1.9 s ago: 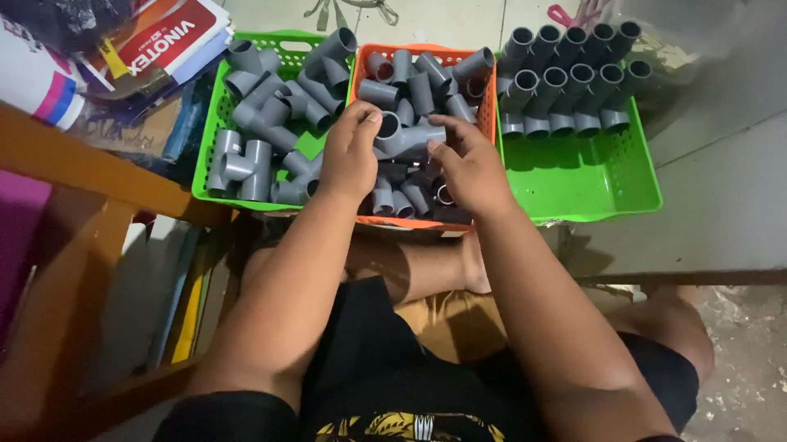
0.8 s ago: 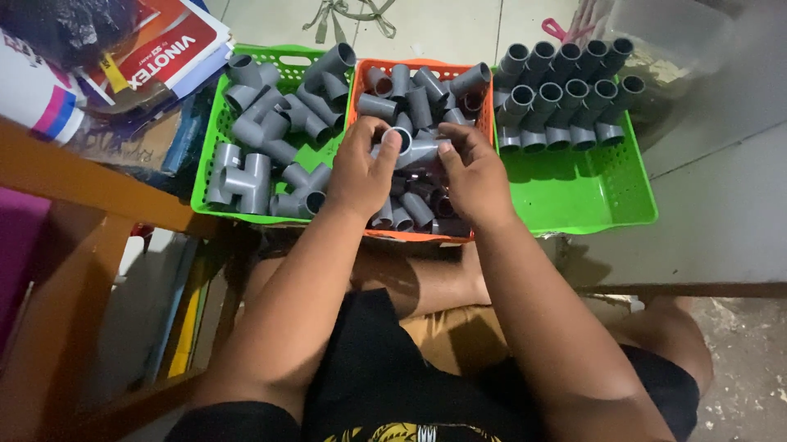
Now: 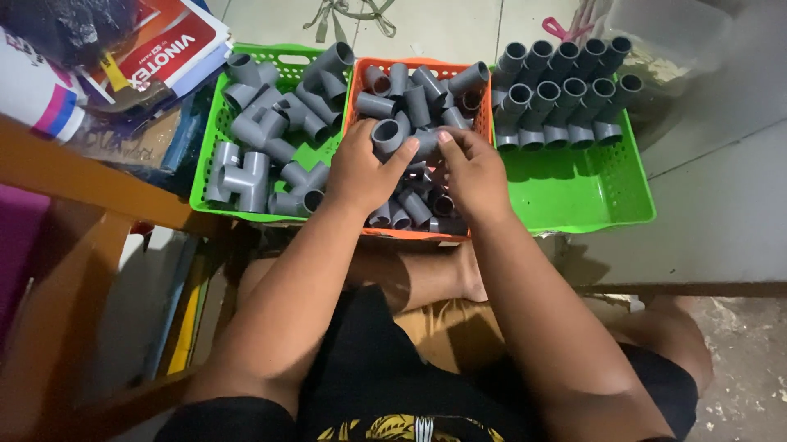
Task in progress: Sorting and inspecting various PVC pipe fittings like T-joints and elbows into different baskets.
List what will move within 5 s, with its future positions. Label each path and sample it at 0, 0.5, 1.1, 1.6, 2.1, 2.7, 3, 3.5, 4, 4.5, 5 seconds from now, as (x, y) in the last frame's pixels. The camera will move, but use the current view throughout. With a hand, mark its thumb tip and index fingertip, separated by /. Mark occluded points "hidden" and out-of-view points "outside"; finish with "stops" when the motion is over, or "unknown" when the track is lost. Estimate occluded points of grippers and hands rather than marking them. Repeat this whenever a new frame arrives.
left hand: (419, 142)/(391, 136) (419, 140)/(389, 137) (405, 132)/(376, 126) (404, 135)/(380, 129) (405, 131)/(379, 128) (399, 128)/(379, 128) stops

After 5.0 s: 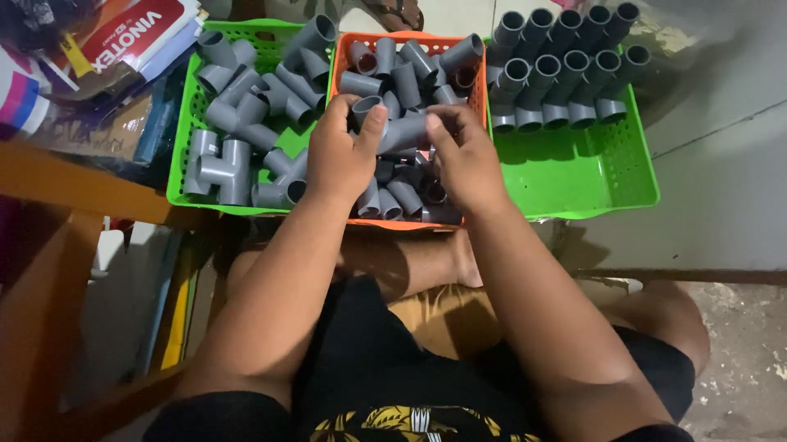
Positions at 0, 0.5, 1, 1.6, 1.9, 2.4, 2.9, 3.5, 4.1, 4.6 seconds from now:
gray PVC T-joint with short pipe attached: (392, 130) (393, 130) (393, 131) (394, 135) (391, 130) (391, 128) (398, 129) (403, 107) (405, 113) (406, 117)
left hand: (382, 106)/(364, 107) (383, 108)/(364, 106) (383, 107)/(365, 110) (384, 109)/(366, 110) (381, 106)/(360, 105) (379, 107)/(360, 105) (401, 156)/(402, 127) (392, 135)/(362, 74) (376, 132)/(371, 95) (394, 140)/(404, 132)
right hand: (437, 122)/(433, 111) (429, 133)/(438, 97) (438, 126)/(431, 106) (433, 136)/(439, 109) (432, 131)/(438, 104) (430, 127)/(430, 104) (446, 116)/(444, 120) (461, 115)/(451, 106) (456, 121)/(443, 111) (462, 120)/(447, 109)

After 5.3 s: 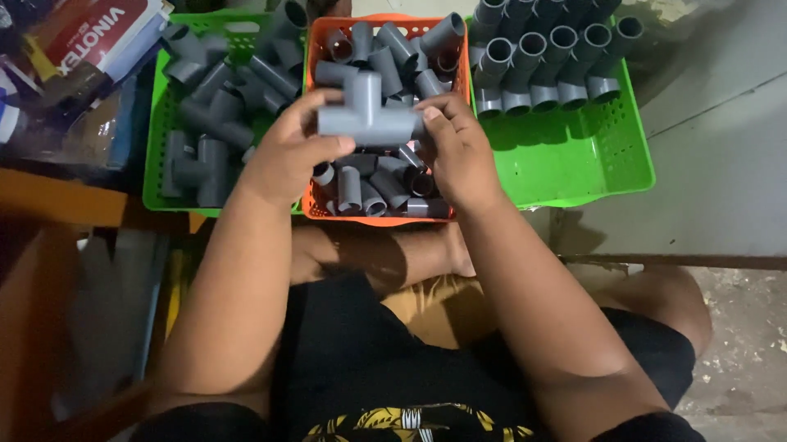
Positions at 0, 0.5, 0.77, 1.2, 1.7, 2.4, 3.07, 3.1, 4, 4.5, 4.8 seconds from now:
gray PVC T-joint with short pipe attached: (368, 119) (381, 119) (373, 104) (371, 131) (364, 108) (414, 174) (489, 203) (491, 204) (424, 163) (404, 155) (408, 141)
left hand: (354, 144)/(346, 103) (366, 137)/(362, 127) (363, 153)/(359, 149) (329, 169)/(343, 104) (371, 175)/(370, 154) (401, 203)/(367, 150) (442, 213)/(426, 199) (440, 213)/(422, 198) (374, 181)/(333, 165) (365, 169)/(329, 155) (310, 144)/(291, 135)
right hand: (435, 111)/(415, 110) (436, 111)/(427, 102) (443, 111)/(432, 98) (436, 121)/(422, 113) (442, 108)/(429, 93) (489, 163)/(475, 164) (555, 196)/(543, 177) (559, 196)/(549, 178) (470, 148)/(453, 154) (451, 149)/(437, 154) (482, 153)/(470, 156)

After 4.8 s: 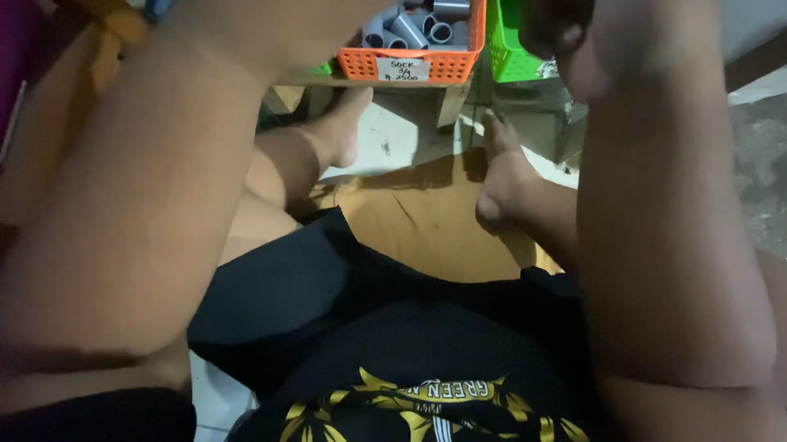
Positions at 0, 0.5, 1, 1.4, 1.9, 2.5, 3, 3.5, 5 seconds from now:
left hand: (329, 39)/(307, 35) outside outside outside outside outside outside outside outside
right hand: (559, 47)/(539, 59) outside outside outside outside outside outside outside outside

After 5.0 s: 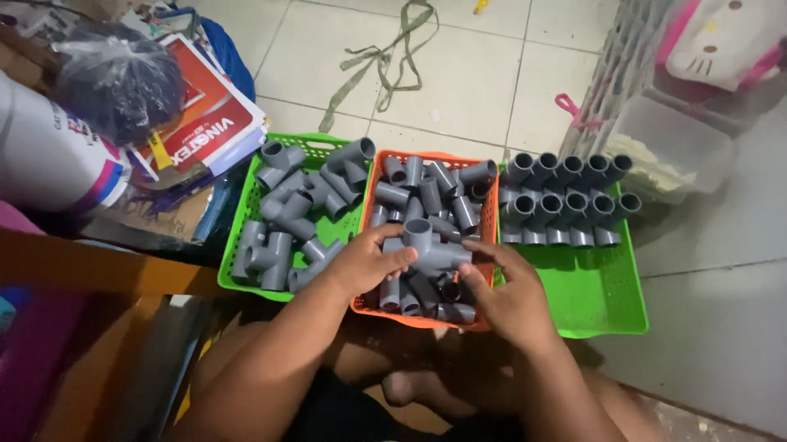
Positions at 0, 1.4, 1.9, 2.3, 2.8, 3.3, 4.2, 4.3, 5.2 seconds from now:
gray PVC T-joint with short pipe attached: (423, 250) (433, 224) (449, 272) (444, 253) (434, 263) (428, 254) (430, 255) stops
left hand: (413, 253)/(407, 237) (432, 245)/(417, 196) (435, 244)/(434, 245) (422, 242)/(432, 231) (403, 228)/(404, 251) (377, 225)/(383, 258) (377, 219)/(383, 257) (372, 218)/(384, 257) (381, 225)/(393, 243)
right hand: (464, 273)/(463, 247) (443, 316)/(440, 264) (472, 293)/(468, 261) (475, 274)/(470, 247) (455, 293)/(454, 257) (455, 294)/(460, 234) (470, 272)/(459, 238) (457, 283)/(468, 236) (485, 272)/(475, 238)

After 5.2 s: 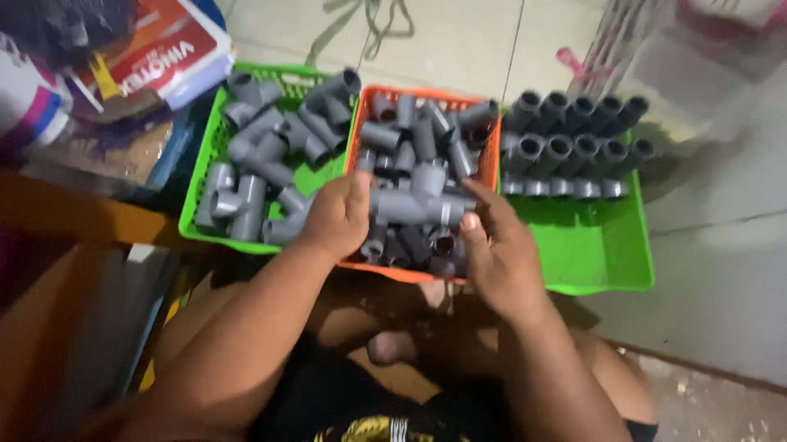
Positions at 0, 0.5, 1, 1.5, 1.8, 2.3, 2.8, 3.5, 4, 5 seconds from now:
gray PVC T-joint with short pipe attached: (418, 203) (415, 217) (417, 209) (415, 205) (414, 205) (408, 219) (411, 214) (412, 218) (401, 174) (424, 169)
left hand: (359, 172)/(373, 197) (358, 182)/(373, 188) (357, 171)/(372, 205) (350, 167)/(362, 213) (359, 168)/(367, 209) (355, 170)/(377, 195) (355, 171)/(373, 201) (408, 235)/(380, 200) (371, 166)/(365, 176) (427, 220)/(409, 179)
right hand: (471, 222)/(462, 186) (448, 248)/(475, 177) (467, 211)/(452, 185) (427, 241)/(443, 175) (433, 241)/(442, 189) (427, 244)/(424, 198) (428, 252)/(443, 186) (450, 208)/(442, 185) (420, 242)/(426, 203) (409, 238)/(432, 206)

